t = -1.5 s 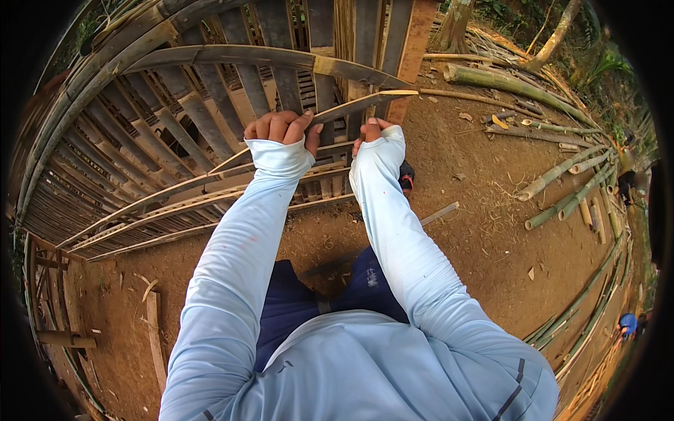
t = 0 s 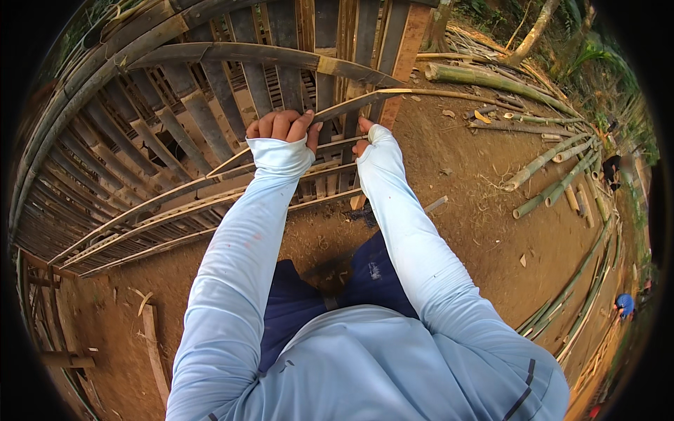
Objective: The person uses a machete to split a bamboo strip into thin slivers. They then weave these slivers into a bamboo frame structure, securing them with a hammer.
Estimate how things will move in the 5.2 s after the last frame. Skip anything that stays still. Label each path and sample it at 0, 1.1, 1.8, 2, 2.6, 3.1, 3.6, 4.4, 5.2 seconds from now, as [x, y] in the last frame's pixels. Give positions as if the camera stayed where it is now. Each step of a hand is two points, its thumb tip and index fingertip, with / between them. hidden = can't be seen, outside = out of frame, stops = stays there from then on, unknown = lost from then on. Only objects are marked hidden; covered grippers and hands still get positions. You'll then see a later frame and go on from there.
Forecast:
left hand: [313, 126]/[310, 115] [313, 127]/[312, 115] [307, 122]/[310, 117] [307, 123]/[310, 118] [306, 124]/[309, 118] [308, 122]/[310, 118] [307, 124]/[310, 117] [309, 122]/[311, 114] [322, 104]/[322, 96]
right hand: [363, 144]/[360, 118] [372, 153]/[368, 142] [372, 127]/[368, 116] [363, 121]/[365, 114] [370, 124]/[368, 111] [377, 122]/[375, 113] [363, 121]/[374, 115] [350, 103]/[377, 116] [344, 101]/[373, 116]

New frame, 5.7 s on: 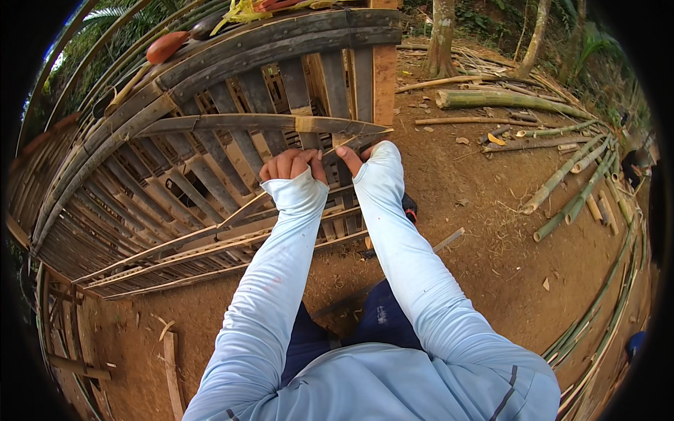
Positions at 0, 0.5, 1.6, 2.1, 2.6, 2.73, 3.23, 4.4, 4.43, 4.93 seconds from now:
left hand: [315, 157]/[313, 155] [317, 156]/[317, 155] [321, 153]/[316, 140] [320, 149]/[319, 143] [321, 148]/[319, 147] [321, 149]/[319, 148] [322, 152]/[323, 149] [319, 150]/[322, 154] [319, 150]/[322, 153] [328, 155]/[330, 158]

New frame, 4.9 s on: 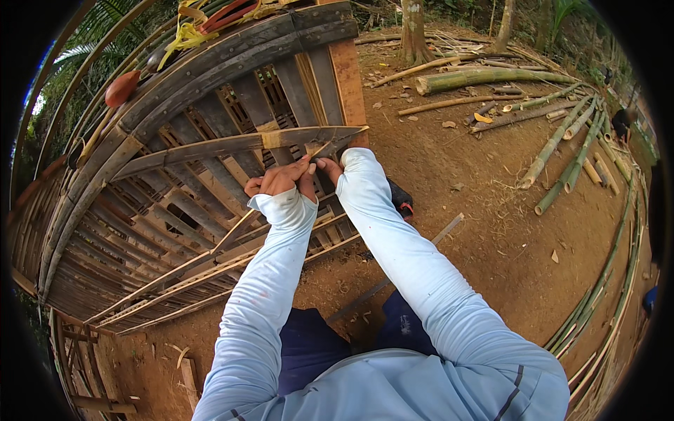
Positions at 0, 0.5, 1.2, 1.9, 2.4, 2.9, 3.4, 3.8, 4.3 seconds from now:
left hand: [305, 166]/[306, 169] [309, 175]/[311, 163] [311, 171]/[309, 159] [314, 171]/[310, 158] [313, 170]/[308, 156] [312, 173]/[314, 163] [311, 170]/[298, 158] [310, 171]/[310, 157] [311, 173]/[311, 158]
right hand: [320, 159]/[348, 174] [317, 165]/[327, 174] [327, 175]/[329, 175] [336, 169]/[336, 166] [335, 165]/[333, 162] [323, 167]/[331, 163] [329, 167]/[333, 163] [328, 167]/[333, 165] [321, 173]/[322, 167]

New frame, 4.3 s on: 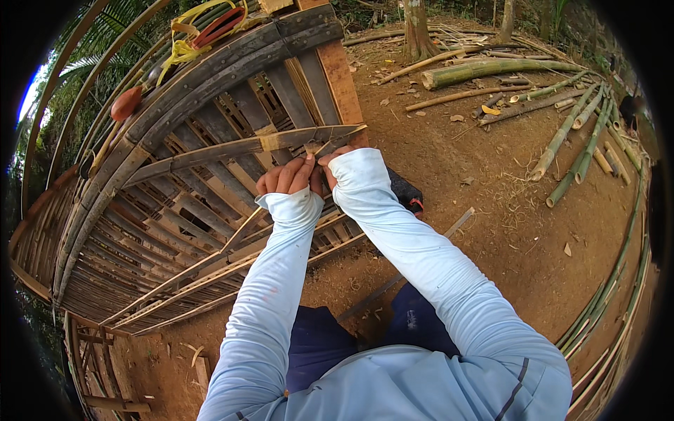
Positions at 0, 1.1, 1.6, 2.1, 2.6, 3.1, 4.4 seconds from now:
right hand: [323, 171]/[324, 166] [347, 169]/[354, 154] [339, 166]/[343, 168] [340, 171]/[343, 164] [327, 172]/[322, 153] [333, 176]/[331, 165] [326, 163]/[326, 169]

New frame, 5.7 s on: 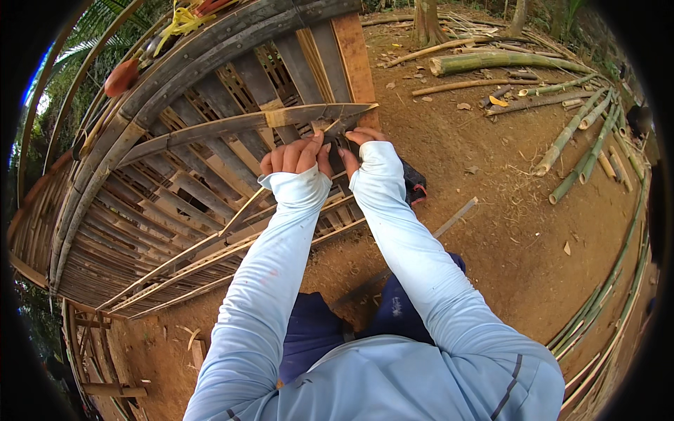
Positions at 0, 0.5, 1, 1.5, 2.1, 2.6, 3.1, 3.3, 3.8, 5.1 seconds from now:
short split bamboo strip: [299, 153] [299, 153] [299, 156] [297, 157] [292, 167] [296, 165] [283, 174] [286, 171] [291, 169] [293, 166]
left hand: [322, 150]/[322, 136] [321, 149]/[321, 135] [321, 147]/[320, 135] [322, 147]/[320, 133] [327, 148]/[327, 135] [287, 180]/[289, 168] [248, 204]/[222, 239] [248, 203]/[238, 226] [250, 201]/[260, 219] [242, 206]/[256, 224]
right hand: [348, 149]/[353, 133] [338, 140]/[341, 141] [368, 117]/[375, 108] [363, 115]/[370, 107] [341, 107]/[370, 84] [344, 106]/[369, 89] [349, 104]/[368, 90] [348, 105]/[374, 81] [351, 103]/[381, 81] [357, 116]/[394, 83]

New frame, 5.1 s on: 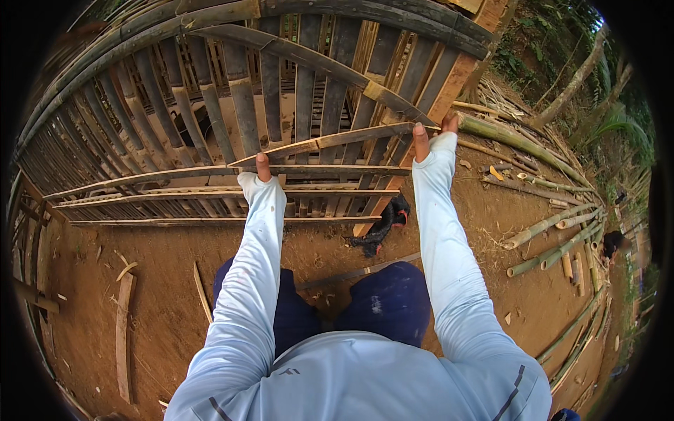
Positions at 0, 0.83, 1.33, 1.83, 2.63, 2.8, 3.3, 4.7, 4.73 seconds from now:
long-handled metal pincers: hidden hidden hidden hidden [255, 302] [255, 302] hidden [363, 248] [370, 248]
left hand: [262, 152]/[259, 177] [265, 152]/[259, 173] [264, 171]/[236, 174] [314, 137]/[277, 112] unknown
right hand: [417, 127]/[452, 118] [324, 143]/[355, 160] [324, 144]/[358, 161] [328, 139]/[359, 152] [294, 270]/[293, 257] [260, 288]/[249, 274] [255, 325]/[251, 321] [366, 287]/[362, 266] [371, 288]/[369, 267]

